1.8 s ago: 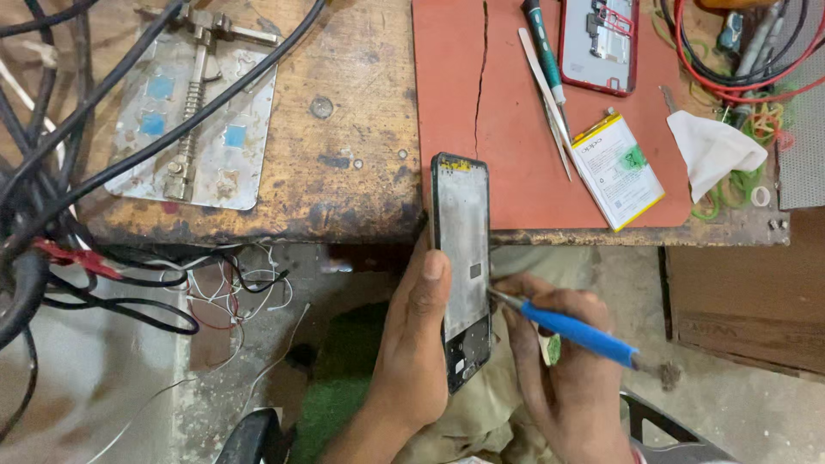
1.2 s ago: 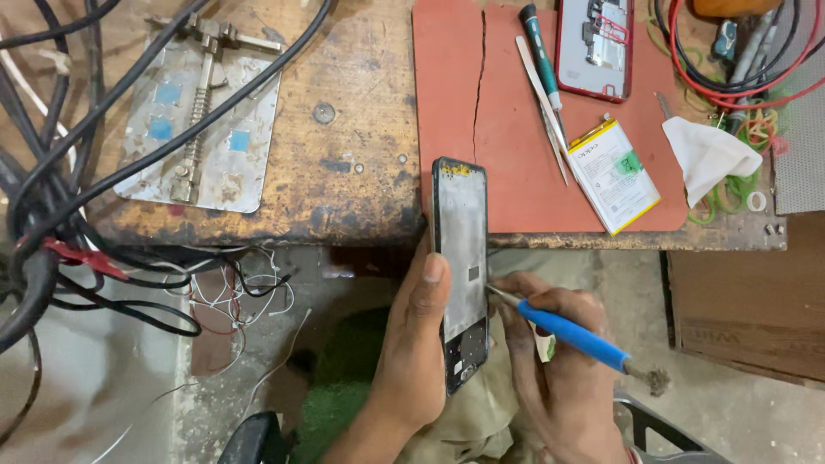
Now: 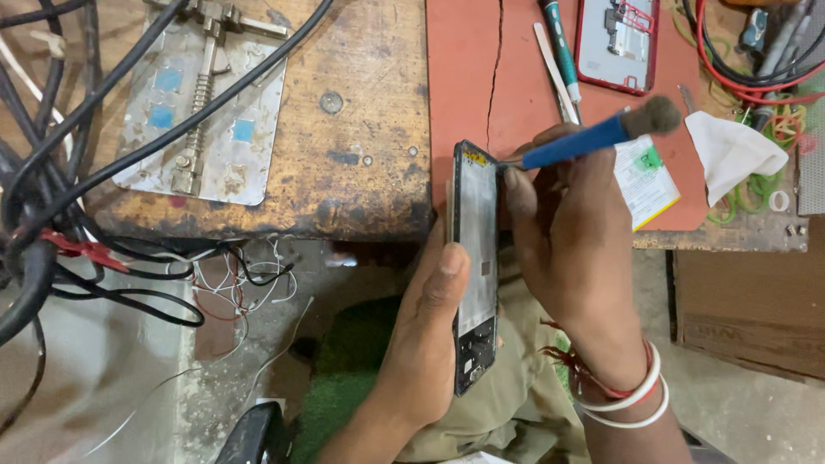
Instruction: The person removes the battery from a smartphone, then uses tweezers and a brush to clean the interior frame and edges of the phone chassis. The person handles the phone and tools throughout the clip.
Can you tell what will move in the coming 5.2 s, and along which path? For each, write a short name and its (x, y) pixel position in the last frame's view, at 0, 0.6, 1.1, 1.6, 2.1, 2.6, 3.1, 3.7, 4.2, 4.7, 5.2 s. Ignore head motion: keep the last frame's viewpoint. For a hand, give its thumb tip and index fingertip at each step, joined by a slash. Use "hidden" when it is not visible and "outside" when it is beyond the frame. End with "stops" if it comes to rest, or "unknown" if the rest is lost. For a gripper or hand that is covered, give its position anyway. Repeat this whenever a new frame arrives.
black phone chassis with silver plate: (476, 263) (473, 265) (477, 264) (480, 264) (479, 260) (478, 264) (483, 218) (463, 161) (459, 163) (463, 165) (456, 165)
blue-handled scraper brush: (583, 142) (639, 242) (621, 177) (617, 164) (603, 327) (601, 242) (666, 316) (614, 90) (559, 59) (575, 154) (615, 222)
left hand: (447, 257)/(472, 193) (444, 249)/(476, 192) (452, 259)/(476, 201) (451, 254)/(472, 195) (449, 256)/(469, 197) (457, 262)/(462, 200) (461, 221)/(455, 159) (454, 162)/(447, 122) (458, 153)/(440, 90) (465, 153)/(424, 84) (459, 150)/(442, 86)
right hand: (522, 182)/(550, 153) (585, 187)/(561, 161) (544, 176)/(544, 168) (529, 182)/(527, 185) (524, 318)/(530, 299) (521, 232)/(527, 220) (578, 268)/(586, 251) (545, 99)/(543, 93) (503, 85)/(520, 74) (509, 182)/(531, 175) (539, 210)/(558, 188)

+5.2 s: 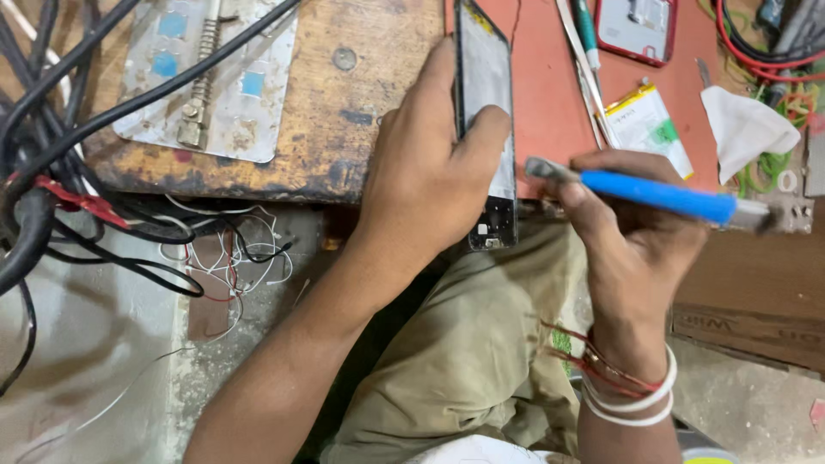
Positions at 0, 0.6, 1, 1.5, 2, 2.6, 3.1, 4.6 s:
black phone chassis with silver plate: (486, 126) (496, 127) (492, 128) (493, 125) (497, 122) (498, 125) (496, 119) (517, 137)
blue-handled scraper brush: (651, 193) (638, 207) (638, 136) (621, 30) (626, 110) (627, 129) (655, 72) (649, 3)
left hand: (493, 108)/(476, 39) (503, 111)/(473, 30) (493, 116)/(464, 43) (500, 106)/(481, 41) (501, 114)/(469, 39) (503, 110)/(479, 39) (499, 106)/(495, 59) (522, 119)/(505, 61)
right hand: (569, 179)/(590, 158) (561, 208)/(580, 185) (566, 137)/(573, 127) (555, 59)/(561, 54) (555, 106)/(565, 99) (561, 151)/(564, 156) (581, 83)/(582, 71) (571, 52)/outside

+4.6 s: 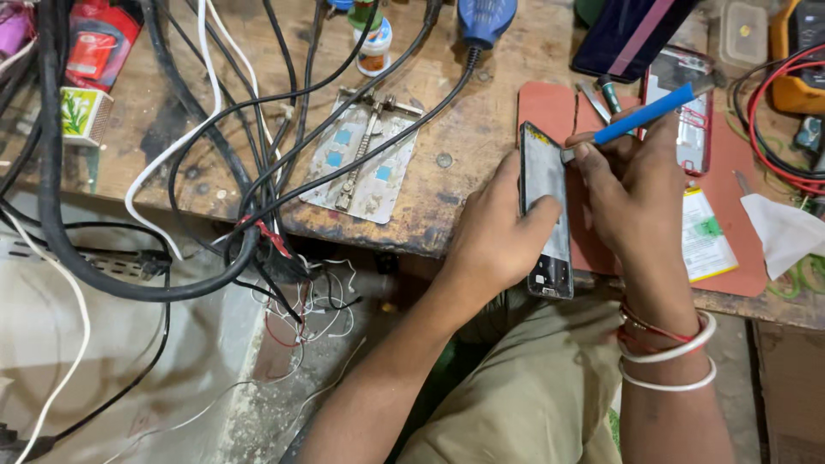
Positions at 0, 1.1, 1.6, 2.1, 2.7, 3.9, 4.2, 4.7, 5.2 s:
black phone chassis with silver plate: (545, 210) (523, 201) (524, 197) (523, 194) (525, 192) (525, 200) (528, 203) (533, 206) (525, 189)
blue-handled scraper brush: (641, 116) (612, 178) (610, 170) (636, 285) (637, 326) (630, 342) (606, 209) (607, 249) (656, 317)
left hand: (548, 197)/(533, 155) (528, 187)/(516, 134) (526, 188)/(518, 141) (524, 188)/(518, 141) (525, 191)/(520, 139) (523, 196)/(511, 140) (534, 191)/(530, 146) (533, 198)/(524, 136) (521, 189)/(506, 120)
right hand: (584, 149)/(630, 114) (562, 169)/(574, 149) (575, 154)/(576, 138) (596, 274)/(591, 253) (599, 313)/(598, 290) (590, 311)/(592, 287) (577, 212)/(576, 200) (576, 234)/(579, 224) (607, 292)/(618, 268)

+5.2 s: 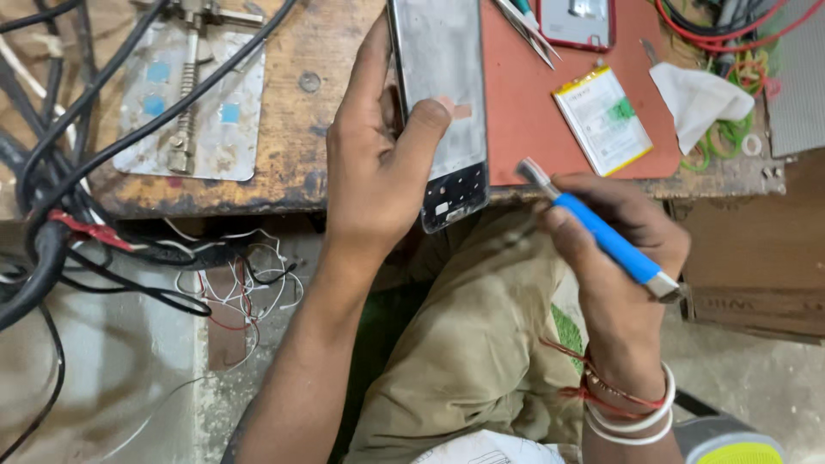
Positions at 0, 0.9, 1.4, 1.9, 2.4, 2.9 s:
black phone chassis with silver plate: (441, 98) (400, 42) (379, 49) (383, 56) (379, 49) (385, 53)
blue-handled scraper brush: (603, 235) (568, 160) (570, 118) (563, 142) (551, 178) (572, 128)
left hand: (434, 98)/(404, 2) (348, 52)/outside (328, 56)/(425, 57) (341, 65)/(429, 59) (336, 60)/(420, 48) (339, 71)/(421, 56)
right hand: (550, 214)/(562, 185) (493, 162)/(508, 136) (489, 162)/(538, 117) (483, 164)/(532, 122) (479, 181)/(521, 144) (489, 169)/(536, 131)

